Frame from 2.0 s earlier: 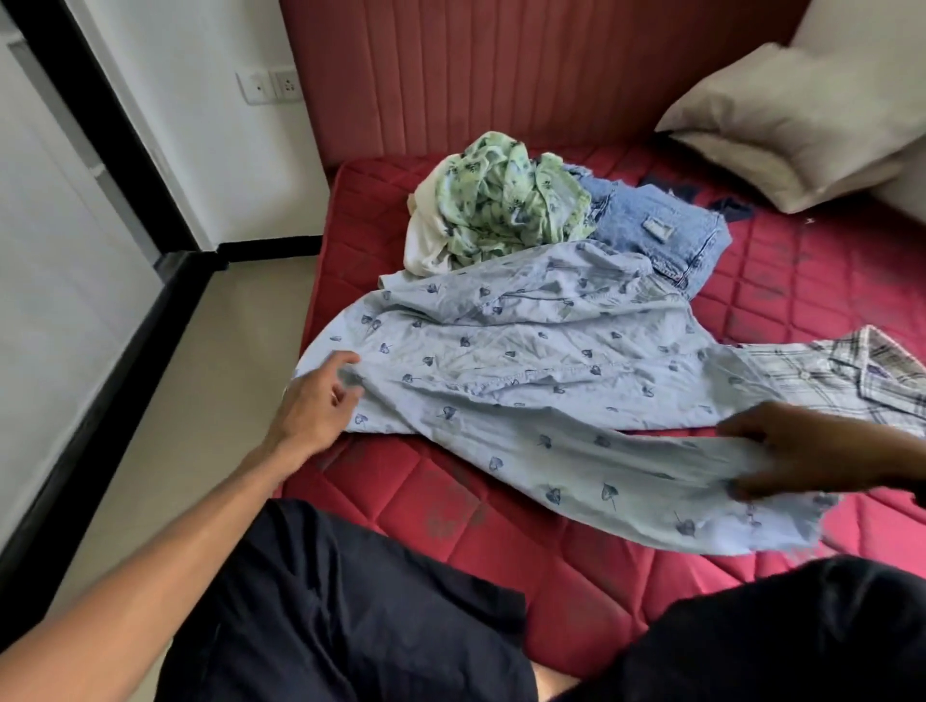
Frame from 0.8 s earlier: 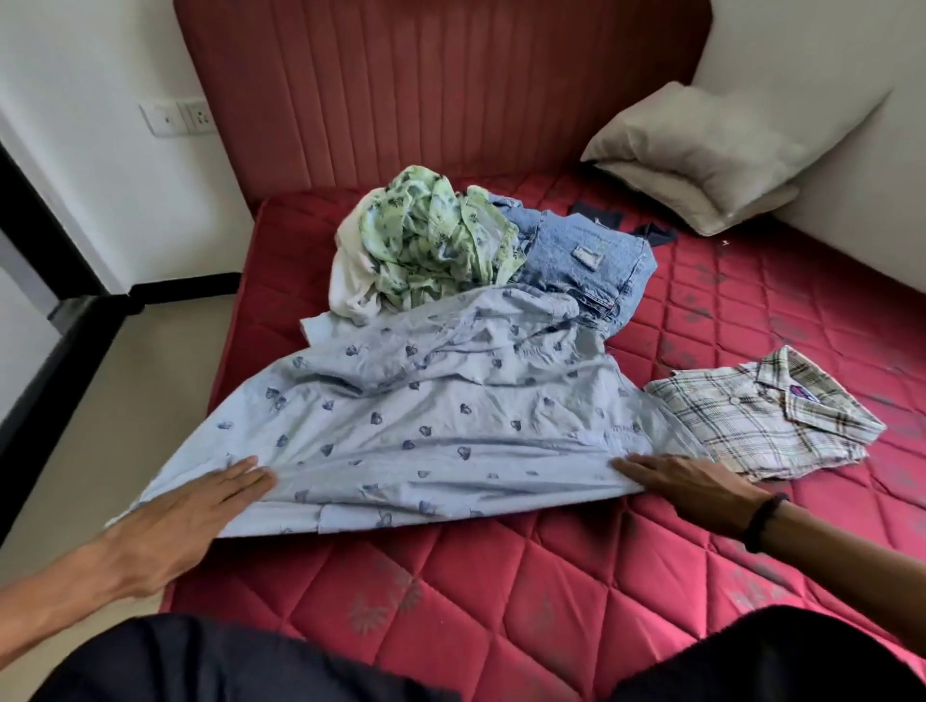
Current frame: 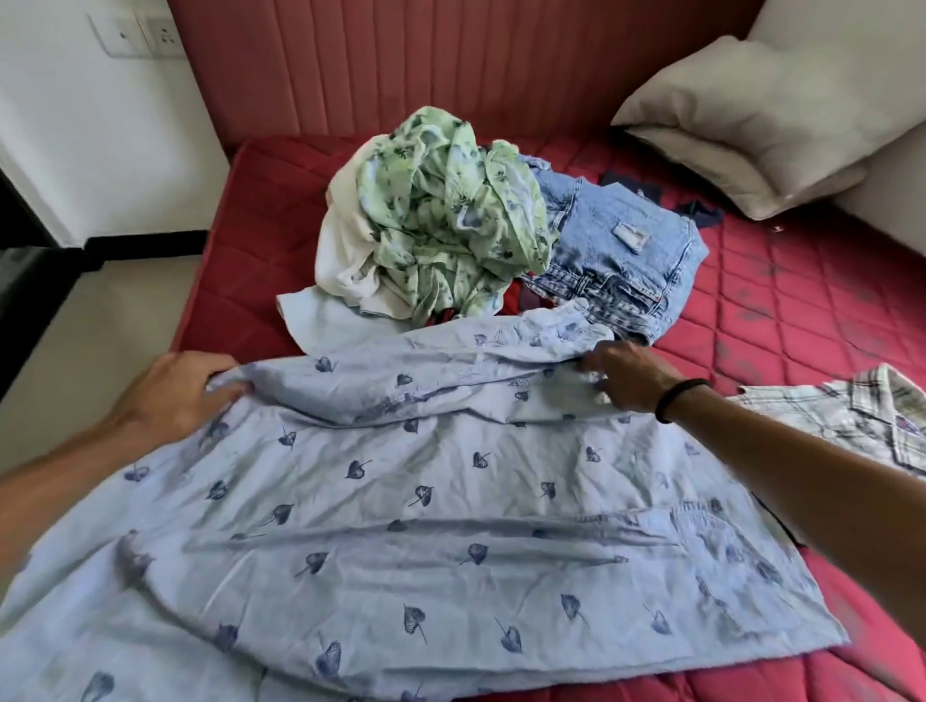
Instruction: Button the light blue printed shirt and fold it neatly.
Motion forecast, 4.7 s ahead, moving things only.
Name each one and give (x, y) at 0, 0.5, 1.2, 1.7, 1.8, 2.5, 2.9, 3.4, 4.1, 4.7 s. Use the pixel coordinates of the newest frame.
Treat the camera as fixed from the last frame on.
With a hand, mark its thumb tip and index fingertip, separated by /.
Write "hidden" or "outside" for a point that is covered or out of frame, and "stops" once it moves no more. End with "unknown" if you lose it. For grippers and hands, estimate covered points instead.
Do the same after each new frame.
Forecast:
light blue printed shirt: (420, 499) (425, 495) (427, 488) (424, 493) (424, 494) (417, 487) (444, 568) (480, 559) (442, 568) (452, 572)
left hand: (244, 389)/(236, 391) (251, 389)/(242, 374) (224, 375)/(211, 388) (236, 388)/(211, 391) (224, 384)/(209, 382) (177, 379)/(173, 371) (29, 648)/(68, 628) (46, 583)/(93, 574) (222, 557)/(226, 527) (194, 640)/(160, 637)
right hand: (597, 385)/(578, 370) (606, 384)/(626, 373) (628, 373)/(647, 366) (603, 368)/(619, 369) (611, 340)/(626, 344) (679, 373)/(683, 369) (770, 586)/(767, 578) (601, 443)/(616, 435) (451, 242)/(483, 221) (749, 476)/(729, 482)

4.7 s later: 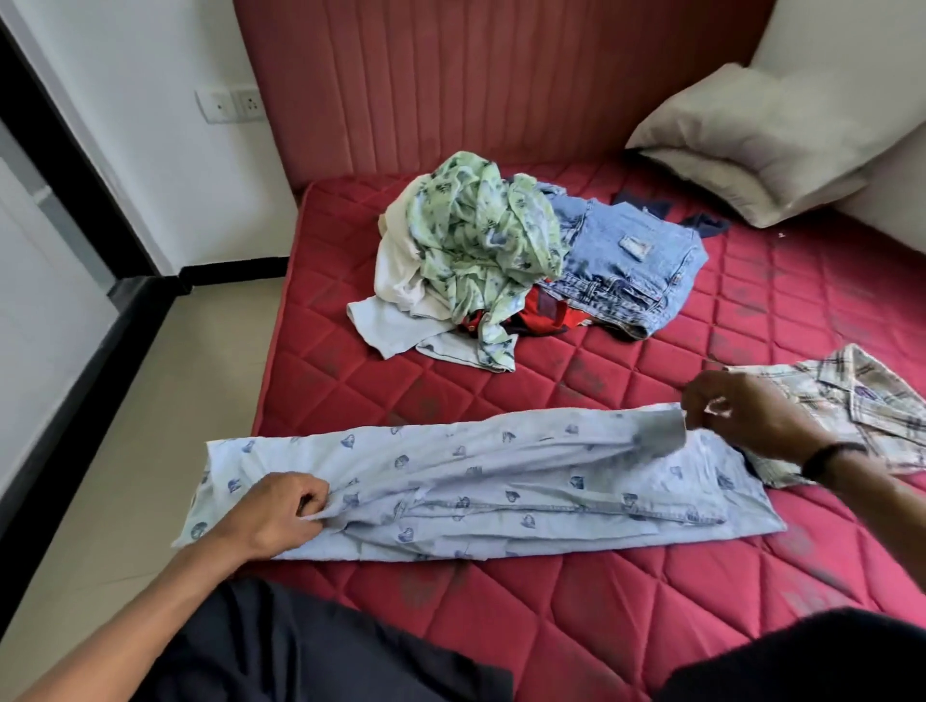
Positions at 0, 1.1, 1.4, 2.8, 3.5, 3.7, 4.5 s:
light blue printed shirt: (485, 485) (481, 485) (455, 490) (426, 492) (427, 495) (437, 498) (406, 493)
left hand: (313, 527)/(295, 518) (373, 462)/(341, 441) (604, 491)/(573, 430) (443, 418)/(426, 435) (435, 438)/(437, 453) (433, 459)/(426, 473) (486, 482)/(457, 442)
right hand: (711, 423)/(690, 423) (679, 473)/(722, 491) (682, 479)/(715, 491) (490, 493)/(498, 436) (485, 471)/(481, 457) (493, 451)/(483, 441) (540, 485)/(555, 484)

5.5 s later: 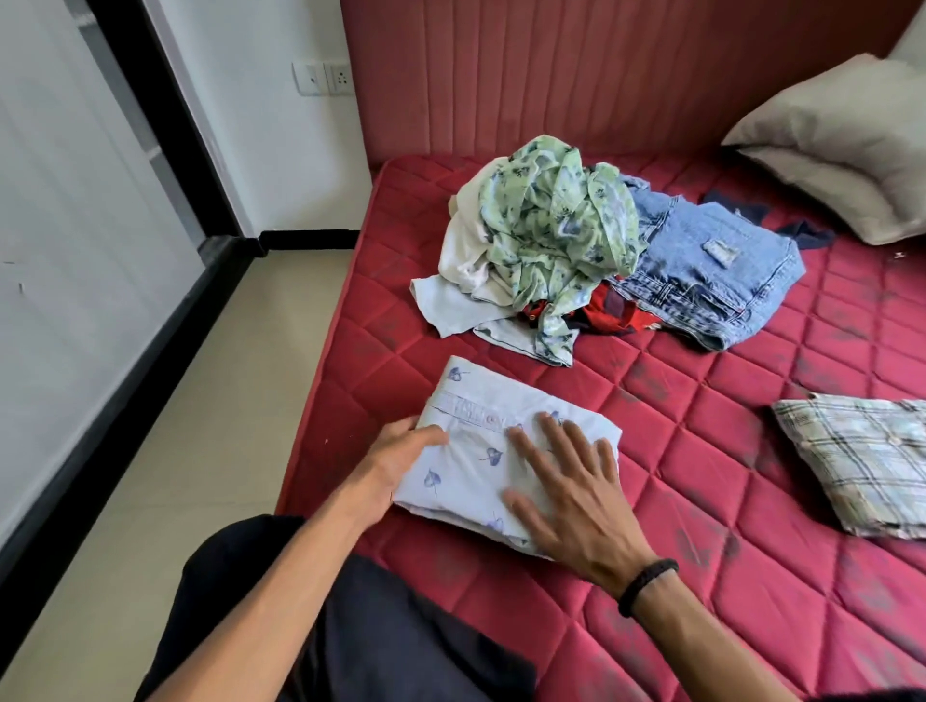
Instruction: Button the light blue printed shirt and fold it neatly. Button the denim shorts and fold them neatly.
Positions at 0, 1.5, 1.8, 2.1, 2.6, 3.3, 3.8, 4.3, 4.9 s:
light blue printed shirt: (499, 456) (767, 536) (925, 571) outside (917, 458) outside stops
denim shorts: (705, 265) (705, 265) (705, 265) (705, 265) (705, 265) (705, 265) (705, 265) (844, 86) outside
left hand: (447, 439)/(447, 428) (727, 408)/(774, 427) (924, 488)/outside outside (894, 486)/(847, 389) (585, 388)/(569, 364) (563, 386)/(561, 378) (621, 323)/(563, 264) unknown
right hand: (511, 492)/(519, 430) outside outside outside outside (746, 417)/(762, 403) (725, 337)/(721, 330) outside unknown

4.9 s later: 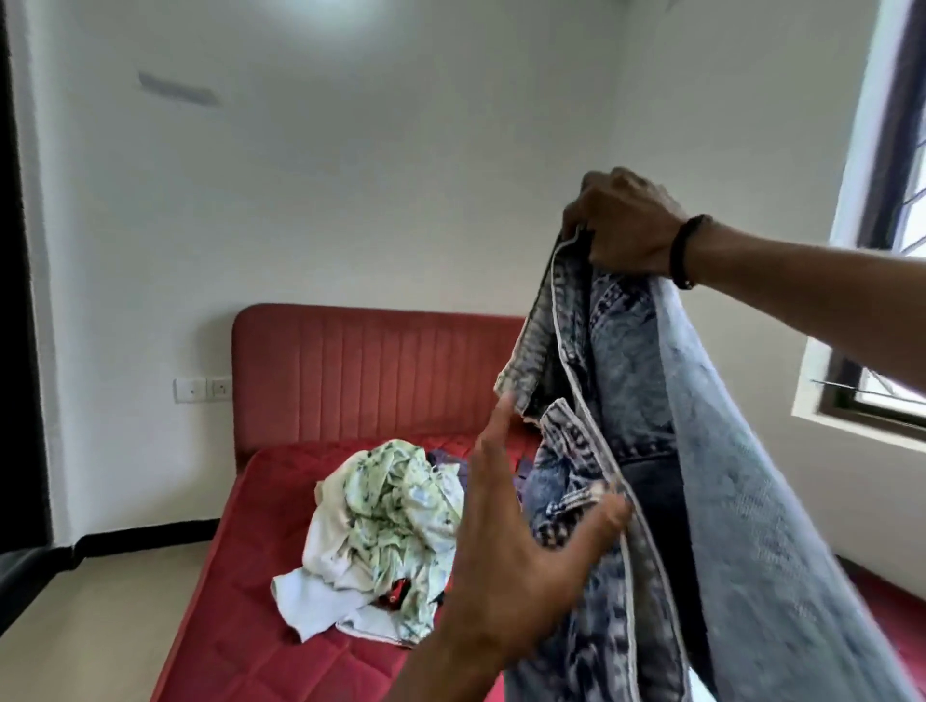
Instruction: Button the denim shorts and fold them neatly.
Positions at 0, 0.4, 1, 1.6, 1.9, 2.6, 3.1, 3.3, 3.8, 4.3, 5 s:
denim shorts: (651, 492) (541, 440) (439, 494) (418, 595) outside outside outside outside stops
left hand: (636, 511)/(523, 391) (352, 566)/(350, 520) (250, 383)/(265, 377) (300, 590)/(297, 550) outside outside outside outside outside outside outside
right hand: (593, 244)/(561, 237) (604, 252)/(567, 260) (635, 345)/(636, 362) (593, 633)/(617, 643) outside outside outside outside outside outside outside

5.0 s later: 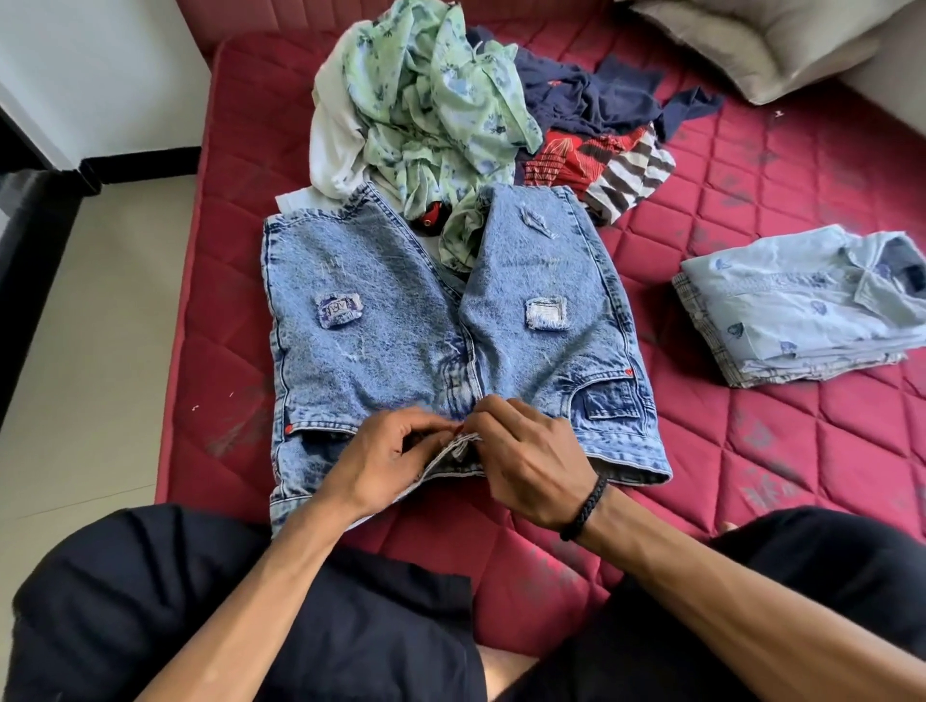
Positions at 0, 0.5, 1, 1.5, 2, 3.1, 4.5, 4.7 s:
denim shorts: (463, 344) (466, 350) (465, 347) (466, 349) (466, 350) (466, 350) outside outside
left hand: (459, 431)/(466, 428) (461, 410)/(462, 403) (466, 343)/(446, 345) (469, 365)/(451, 355) (449, 360)/(448, 354) (474, 363)/(443, 354) unknown
right hand: (484, 438)/(472, 426) (498, 387)/(491, 376) (474, 381)/(467, 376) (470, 380)/(457, 374) (467, 387)/(448, 362) (514, 500)/(493, 452) unknown

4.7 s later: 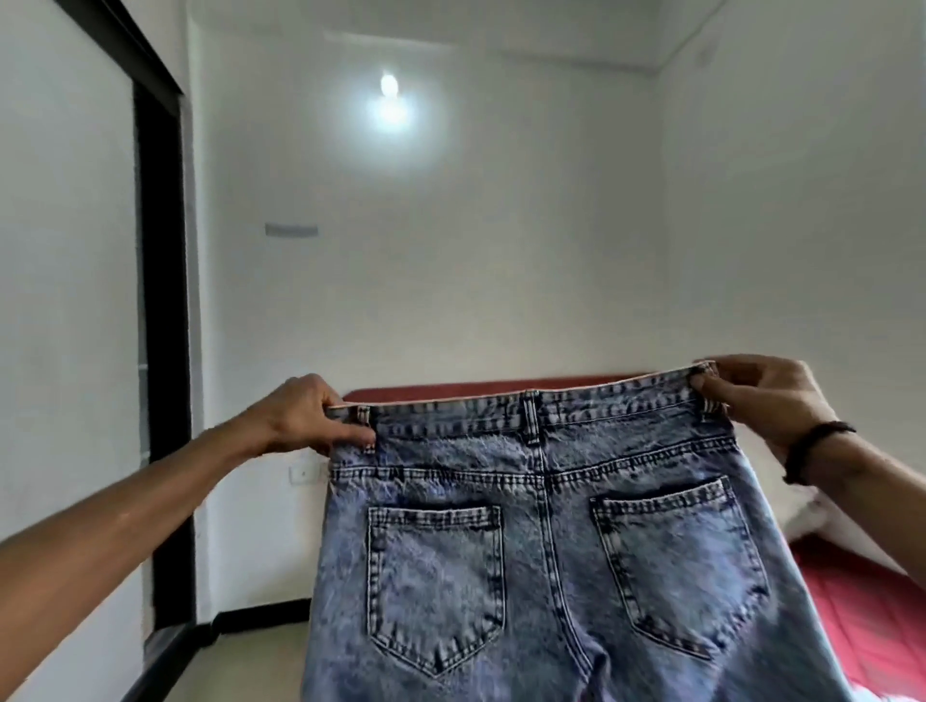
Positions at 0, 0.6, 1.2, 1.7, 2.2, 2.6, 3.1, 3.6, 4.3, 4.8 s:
denim shorts: (550, 564) (507, 599) (575, 615) (602, 589) (572, 612) (521, 642) (581, 693) outside outside outside
left hand: (373, 444)/(328, 444) (292, 405)/(297, 414) (399, 470)/(349, 454) (482, 440)/(492, 421) (570, 433)/(564, 421) (535, 447)/(523, 428) (464, 455)/(436, 447) (516, 542)/(502, 528) outside outside
right hand: (691, 385)/(696, 373) (702, 460)/(684, 425) (790, 468)/(718, 412) (619, 407)/(623, 409) (578, 413)/(568, 428) (634, 482)/(673, 542) (654, 463)/(622, 383) (627, 560)/(641, 546) outside outside

